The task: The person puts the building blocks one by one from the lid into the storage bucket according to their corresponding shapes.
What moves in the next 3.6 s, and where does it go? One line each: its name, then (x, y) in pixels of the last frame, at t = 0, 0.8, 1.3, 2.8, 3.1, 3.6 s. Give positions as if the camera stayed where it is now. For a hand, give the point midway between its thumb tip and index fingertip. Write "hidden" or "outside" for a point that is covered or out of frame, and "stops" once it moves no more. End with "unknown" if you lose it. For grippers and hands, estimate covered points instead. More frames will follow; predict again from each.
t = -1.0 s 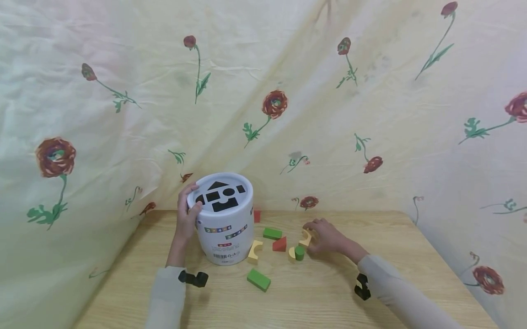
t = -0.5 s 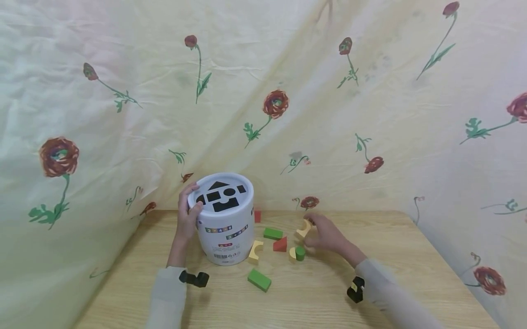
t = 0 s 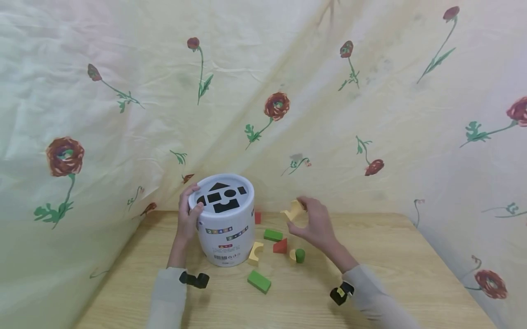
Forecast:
yellow arch block: (293, 211) (245, 197) (229, 201) (227, 202) (226, 208) (224, 210)
right hand: (301, 212) (255, 198) (238, 199) (234, 201) stops

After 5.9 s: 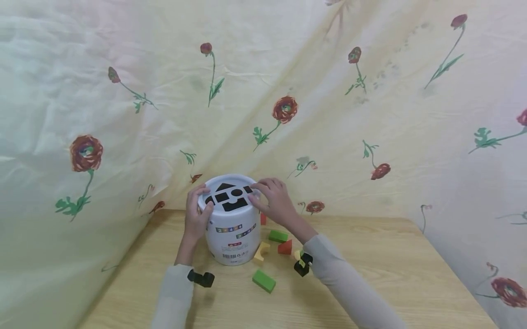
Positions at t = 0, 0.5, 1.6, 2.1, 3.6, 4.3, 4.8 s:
yellow semicircle block: (297, 255) (297, 255) (297, 255) (297, 256) (272, 232) (241, 200) (221, 190)
right hand: (258, 193) (280, 217) (306, 256) (307, 260) (281, 235) (252, 203) (231, 191)

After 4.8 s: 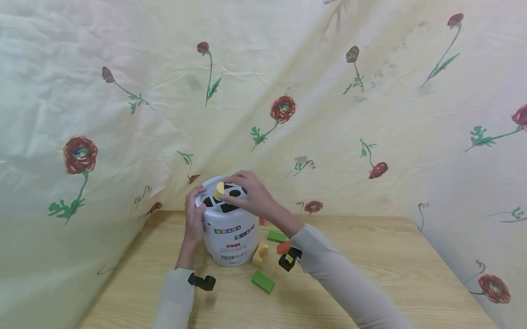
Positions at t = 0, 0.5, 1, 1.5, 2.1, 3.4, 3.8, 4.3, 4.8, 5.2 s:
yellow semicircle block: (219, 190) (210, 191) (207, 196) (207, 196) (208, 195) hidden hidden hidden hidden hidden
right hand: (230, 191) (221, 191) (217, 196) (217, 196) (216, 195) (220, 193) (232, 200) (266, 215) (295, 236) (307, 251)

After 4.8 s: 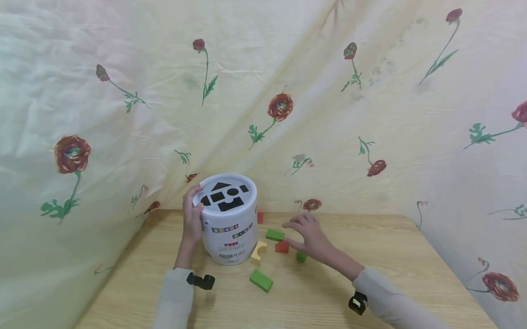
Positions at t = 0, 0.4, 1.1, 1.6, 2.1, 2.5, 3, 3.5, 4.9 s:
green cylinder block: (301, 256) (301, 256) (302, 254) (301, 254) (298, 252) (294, 239) (283, 220) (272, 203) (242, 179)
right hand: (293, 234) (305, 249) (310, 255) (311, 256) (307, 252) (304, 240) (294, 221) (283, 205) (251, 180)

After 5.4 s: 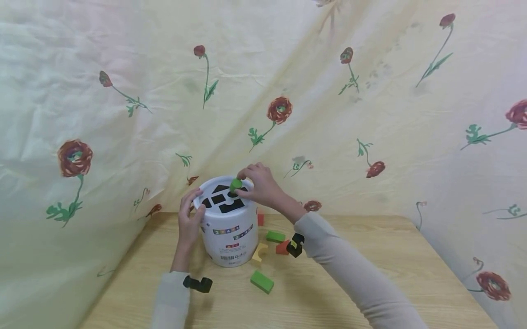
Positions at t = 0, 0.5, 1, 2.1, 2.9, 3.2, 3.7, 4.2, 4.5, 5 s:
right hand: (245, 186) (243, 190) (243, 191) (243, 191) (244, 189) (246, 189) (269, 192) (290, 223) (294, 237) (295, 245)

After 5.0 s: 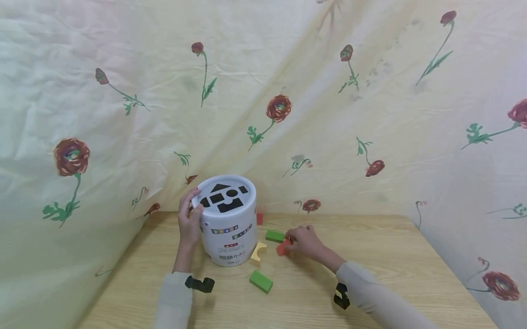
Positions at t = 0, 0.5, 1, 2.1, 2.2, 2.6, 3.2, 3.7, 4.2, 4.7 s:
red triangle block: (283, 248) (286, 249) (288, 250) (280, 247) (280, 248) (279, 249) (278, 233) (265, 204) (260, 195) (243, 181)
right hand: (294, 245) (296, 246) (299, 248) (291, 248) (290, 248) (289, 248) (285, 232) (275, 204) (268, 194) (252, 180)

